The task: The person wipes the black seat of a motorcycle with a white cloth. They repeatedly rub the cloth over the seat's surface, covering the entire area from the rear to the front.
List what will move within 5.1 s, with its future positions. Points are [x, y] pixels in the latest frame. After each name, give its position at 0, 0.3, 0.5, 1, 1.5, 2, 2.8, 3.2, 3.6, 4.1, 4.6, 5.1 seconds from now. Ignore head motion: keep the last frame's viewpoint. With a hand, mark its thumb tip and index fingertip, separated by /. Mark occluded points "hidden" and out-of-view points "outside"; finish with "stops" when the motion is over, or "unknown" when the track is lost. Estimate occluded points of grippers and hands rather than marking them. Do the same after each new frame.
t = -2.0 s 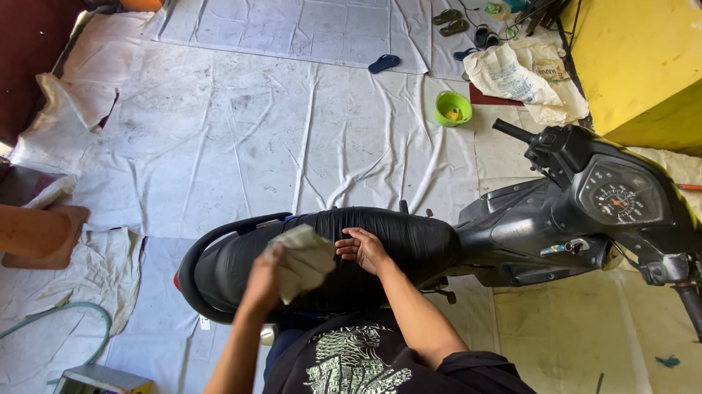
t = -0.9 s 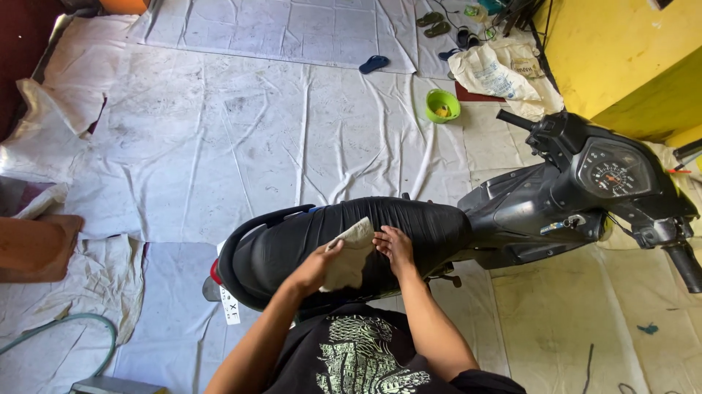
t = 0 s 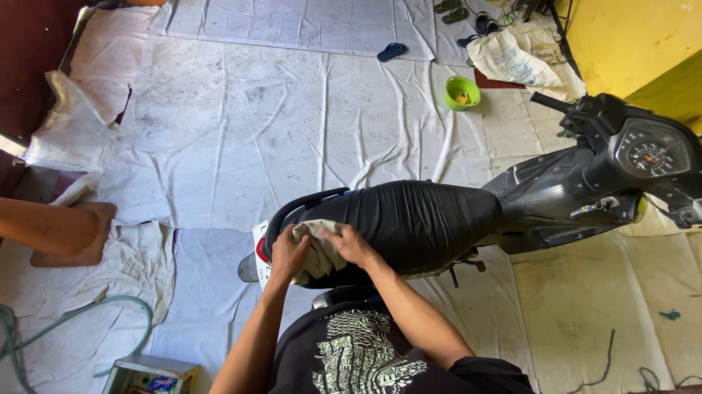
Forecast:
white cloth: [318, 247] [324, 246] [331, 243] [348, 224] [339, 199] [452, 193] [346, 218] [401, 195] [325, 232] [399, 186] [301, 220] [398, 183]
left hand: [310, 235]/[304, 227] [310, 241]/[309, 235] [305, 239]/[304, 229] [324, 211]/[328, 217] [341, 207]/[332, 189] [323, 206]/[327, 197] [299, 220]/[294, 214] [296, 219]/[295, 213] [284, 216]/[295, 212] [297, 212]/[300, 209] [299, 220]/[286, 224] [290, 224]/[269, 232]
right hand: [312, 229]/[334, 244] [319, 226]/[339, 241] [328, 220]/[348, 235] [353, 198]/[358, 208] [369, 176]/[362, 182] [455, 191]/[461, 188] [343, 236]/[330, 218] [389, 200]/[392, 188] [317, 241]/[312, 231] [379, 188]/[377, 184] [310, 222]/[298, 219] [406, 189]/[396, 184]

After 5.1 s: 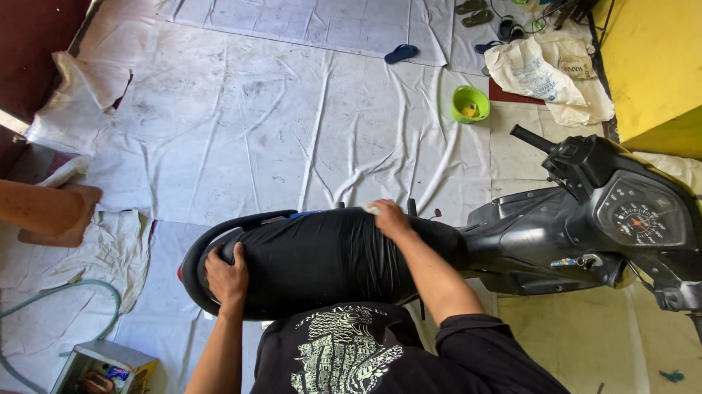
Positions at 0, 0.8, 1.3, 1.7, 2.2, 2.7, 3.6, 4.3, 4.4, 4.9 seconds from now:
white cloth: [374, 208] [391, 215] [426, 222] [377, 223] [339, 226] [403, 218] [373, 230] [361, 218] [320, 227] [347, 215]
left hand: [239, 244]/[220, 248] [298, 234]/[283, 218] [230, 238]/[216, 241] [243, 237]/[231, 240] [248, 245]/[235, 243] [242, 249]/[232, 240] [236, 250]/[233, 237] [242, 244]/[239, 237] [239, 244]/[238, 238] [232, 241]/[240, 238]
right hand: [382, 216]/[372, 209] [398, 224]/[387, 213] [420, 226]/[417, 217] [386, 219]/[385, 209] [329, 240]/[323, 226] [396, 222]/[398, 218] [364, 238]/[366, 222] [350, 224]/[355, 210] [308, 242]/[302, 226] [349, 216]/[352, 210]

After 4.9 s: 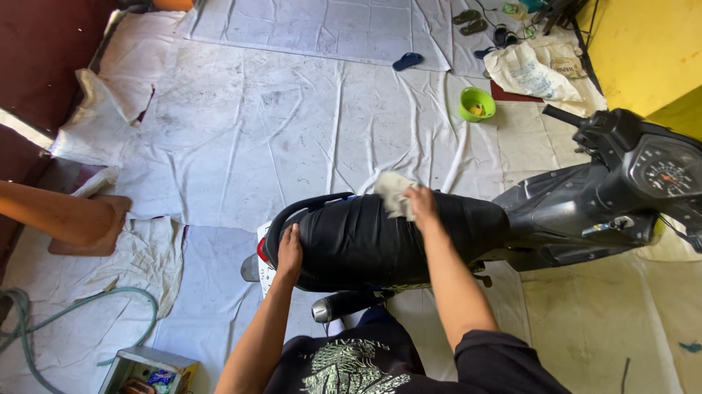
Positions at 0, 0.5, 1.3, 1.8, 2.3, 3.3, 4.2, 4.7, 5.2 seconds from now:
white cloth: [396, 194] [315, 225] [318, 243] [357, 207] [418, 196] [372, 216] [328, 233] [465, 216] [377, 215]
left hand: [296, 222]/[297, 222] [285, 220]/[294, 223] [284, 222]/[295, 222] [280, 222]/[292, 222] [281, 222]/[292, 222] [281, 226]/[293, 226] [298, 233]/[289, 223] [297, 233]/[292, 221] [293, 236]/[285, 225]
right hand: [399, 194]/[400, 189] [310, 247]/[298, 239] [319, 261]/[307, 254] [351, 219]/[343, 207] [417, 206]/[422, 198] [364, 231]/[359, 212] [328, 248]/[315, 236] [467, 230]/[460, 217] [382, 231]/[365, 218]

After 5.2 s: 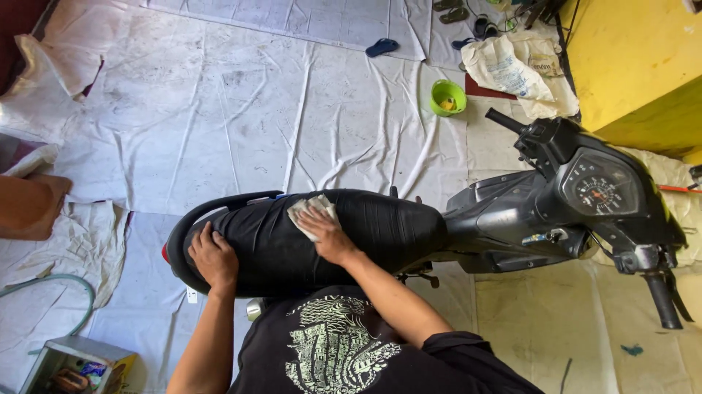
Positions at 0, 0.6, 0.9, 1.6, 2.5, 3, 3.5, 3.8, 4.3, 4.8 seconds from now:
white cloth: [313, 213] [383, 198] [331, 199] [248, 213] [235, 248] [362, 284] [298, 233] [259, 250] [382, 239] [443, 203]
left hand: [218, 231]/[210, 219] [229, 224]/[212, 228] [227, 224]/[211, 228] [204, 213]/[219, 213] [197, 219]/[214, 214] [201, 220]/[213, 214] [234, 230]/[210, 213] [224, 230]/[212, 215] [210, 231]/[204, 223] unknown
right hand: [318, 230]/[299, 216] [382, 207]/[377, 199] [349, 212]/[331, 199] [253, 234]/[227, 218] [231, 276]/[215, 269] [362, 298]/[351, 294] [288, 250]/[288, 229] [262, 249]/[260, 232] [363, 251]/[367, 234] [434, 201]/[434, 184]

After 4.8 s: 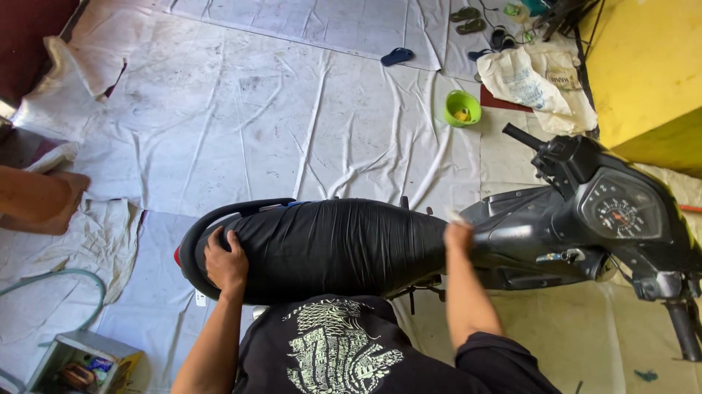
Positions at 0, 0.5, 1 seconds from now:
white cloth: [456, 220] [388, 211] [351, 198]
right hand: [446, 217]/[447, 200] [407, 201]/[403, 187] [350, 208]/[340, 200]

